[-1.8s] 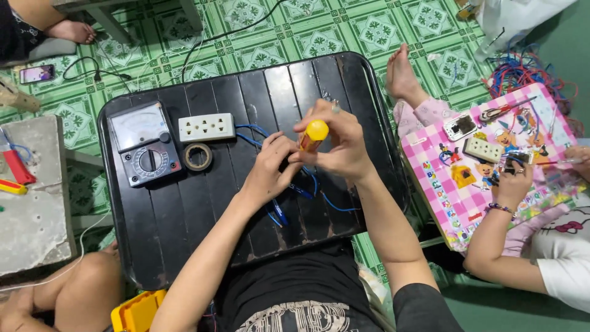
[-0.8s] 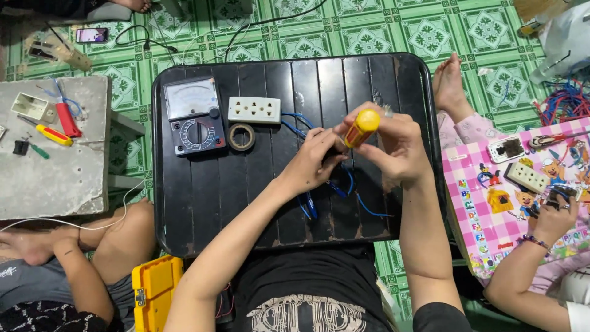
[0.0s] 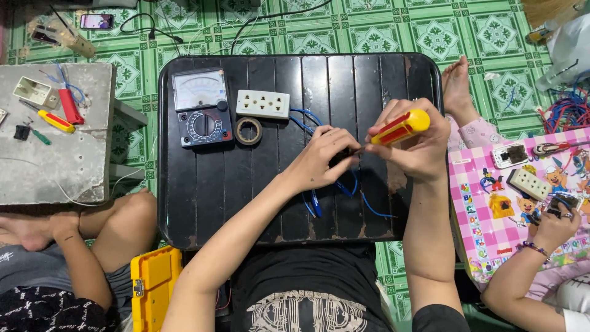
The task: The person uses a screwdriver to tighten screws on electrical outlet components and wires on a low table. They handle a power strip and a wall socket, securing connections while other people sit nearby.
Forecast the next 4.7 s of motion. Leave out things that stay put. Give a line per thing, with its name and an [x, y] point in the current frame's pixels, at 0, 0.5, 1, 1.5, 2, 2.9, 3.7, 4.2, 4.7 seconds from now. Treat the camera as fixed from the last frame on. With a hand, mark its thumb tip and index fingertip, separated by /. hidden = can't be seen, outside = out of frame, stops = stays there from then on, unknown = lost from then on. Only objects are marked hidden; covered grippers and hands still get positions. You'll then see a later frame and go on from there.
yellow and red screwdriver: [395, 130] [384, 136] [400, 134] [392, 134] [380, 133] [484, 79] [461, 81] [453, 83] [393, 104]
blue-handled cutting pliers: [328, 195] [328, 195] [328, 195] [328, 195] [328, 195] [328, 195] [350, 195] [356, 191] [340, 213]
short blue wire: [372, 210] [372, 210] [372, 210] [372, 210] [372, 210] [390, 211] [356, 191] [363, 187] [364, 185]
left hand: [354, 149]/[355, 154] [357, 153]/[350, 155] [359, 152]/[350, 155] [358, 151]/[355, 153] [356, 150]/[355, 154] [370, 196]/[375, 195] [343, 184]/[343, 184] [352, 180]/[346, 186] [353, 177]/[349, 184]
right hand: [369, 148]/[378, 124] [367, 153]/[367, 133] [375, 153]/[371, 127] [382, 152]/[377, 126] [373, 148]/[388, 124] [469, 94]/[489, 75] [443, 92]/[470, 74] [439, 96]/[457, 79] [378, 113]/[386, 97]

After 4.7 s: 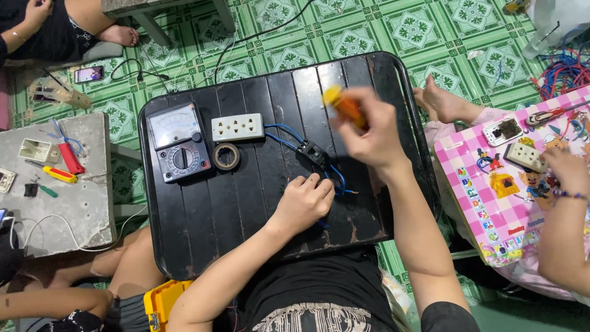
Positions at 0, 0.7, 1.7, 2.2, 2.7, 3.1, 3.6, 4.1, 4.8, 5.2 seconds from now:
yellow and red screwdriver: [348, 108] [309, 141] [308, 140] [361, 121] [346, 203] [349, 214] [354, 204] [346, 192] [346, 179] [350, 169]
blue-handled cutting pliers: [323, 219] [316, 203] stops
short blue wire: [340, 188] [340, 187] [338, 190] [327, 189] [327, 189] [327, 189] [327, 179] [326, 170] [322, 169] [322, 172]
left hand: [328, 182]/[327, 190] [324, 173]/[320, 179] [330, 171]/[321, 179] [314, 170]/[320, 157] [317, 166]/[328, 147] [311, 163]/[314, 144] [310, 163]/[313, 144] [315, 162]/[318, 144] stops
right hand: [336, 118]/[339, 103] [304, 156]/[300, 139] [305, 154]/[303, 137] [345, 135]/[351, 129] [337, 204]/[339, 194] [342, 194]/[339, 193] [346, 186]/[341, 183] [351, 175]/[345, 168] [351, 182]/[344, 173] [343, 177]/[344, 172]

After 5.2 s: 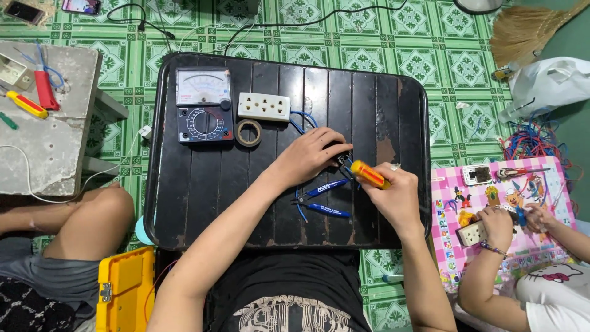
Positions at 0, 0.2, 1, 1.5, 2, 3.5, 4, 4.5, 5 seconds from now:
yellow and red screwdriver: [372, 175] [371, 181] [373, 176] [359, 181] [402, 165] [395, 165] [392, 155] [392, 154] [398, 161]
short blue wire: [346, 172] [347, 170] [349, 168] [346, 166] [349, 184] stops
left hand: [338, 161]/[349, 145] [338, 161]/[348, 145] [339, 161]/[348, 143] [339, 161]/[347, 144] [332, 169]/[342, 160] [341, 171]/[337, 167] [338, 171]/[337, 167] [337, 174]/[340, 170] [336, 172]/[340, 170]
right hand: [362, 181]/[365, 176] [365, 178]/[366, 173] [364, 178]/[367, 175] [352, 180]/[354, 178] [395, 172]/[396, 157] [370, 173]/[380, 156] [364, 161]/[385, 144] [364, 166]/[375, 137] [386, 191]/[428, 163]

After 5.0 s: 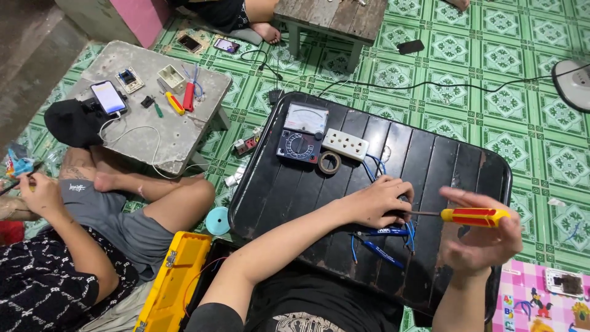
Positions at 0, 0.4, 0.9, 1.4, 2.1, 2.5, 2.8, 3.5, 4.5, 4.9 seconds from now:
yellow and red screwdriver: [470, 217] [462, 236] [475, 223] [483, 234] [481, 217] [481, 213] [477, 218] [472, 217] [468, 220] [475, 223]
right hand: [451, 244]/[502, 224] [456, 243]/[493, 237] [493, 239]/[509, 227] [472, 240]/[517, 243] [476, 219]/[513, 219] [483, 215]/[514, 212] [474, 222]/[512, 218] [459, 211]/[513, 208] [483, 232]/[498, 220] [474, 225]/[508, 219]

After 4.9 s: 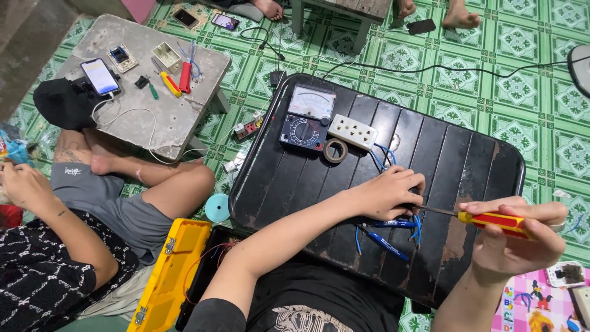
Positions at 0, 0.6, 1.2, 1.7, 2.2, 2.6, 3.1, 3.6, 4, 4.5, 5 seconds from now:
yellow and red screwdriver: [490, 223] [484, 213] [497, 214] [501, 207] [476, 206] [471, 209] [463, 192] [473, 204] [474, 209] [470, 213] [473, 213]
left hand: [404, 211]/[410, 211] [405, 209]/[411, 210] [409, 212]/[414, 211] [410, 213]/[414, 210] [415, 217]/[411, 211] [414, 215]/[412, 211] [417, 217]/[409, 212] [411, 215]/[410, 212] stops
right hand: [489, 224]/[528, 220] [489, 220]/[513, 212] [490, 212]/[538, 206] [476, 213]/[552, 206] [438, 210]/[436, 200] [436, 215]/[441, 212] [448, 207]/[444, 186] [446, 211]/[451, 195] [443, 222]/[456, 196] [448, 223]/[449, 204] [431, 218]/[458, 205]

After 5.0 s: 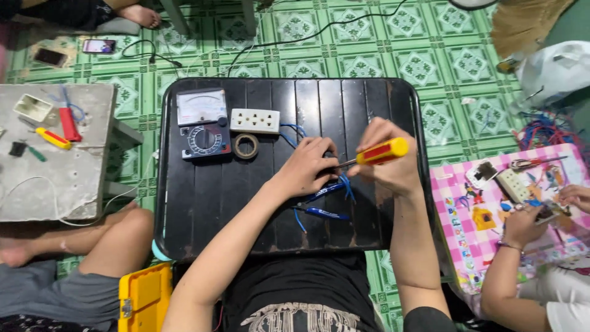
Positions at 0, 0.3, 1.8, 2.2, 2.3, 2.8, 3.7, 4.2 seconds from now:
yellow and red screwdriver: [378, 153] [363, 167] hidden hidden hidden [398, 114] [377, 120] [390, 122]
black socket block with blue wires: [328, 163] [327, 162] [349, 147] hidden hidden hidden [336, 149] [335, 148]
left hand: [337, 174]/[333, 172] [337, 175]/[333, 172] [353, 160]/[356, 153] [359, 156]/[363, 147] [360, 157]/[364, 148] [342, 161]/[344, 150] [344, 159]/[338, 157] [342, 158]/[339, 156]
right hand: [346, 173]/[364, 150] [346, 181]/[348, 162] unknown

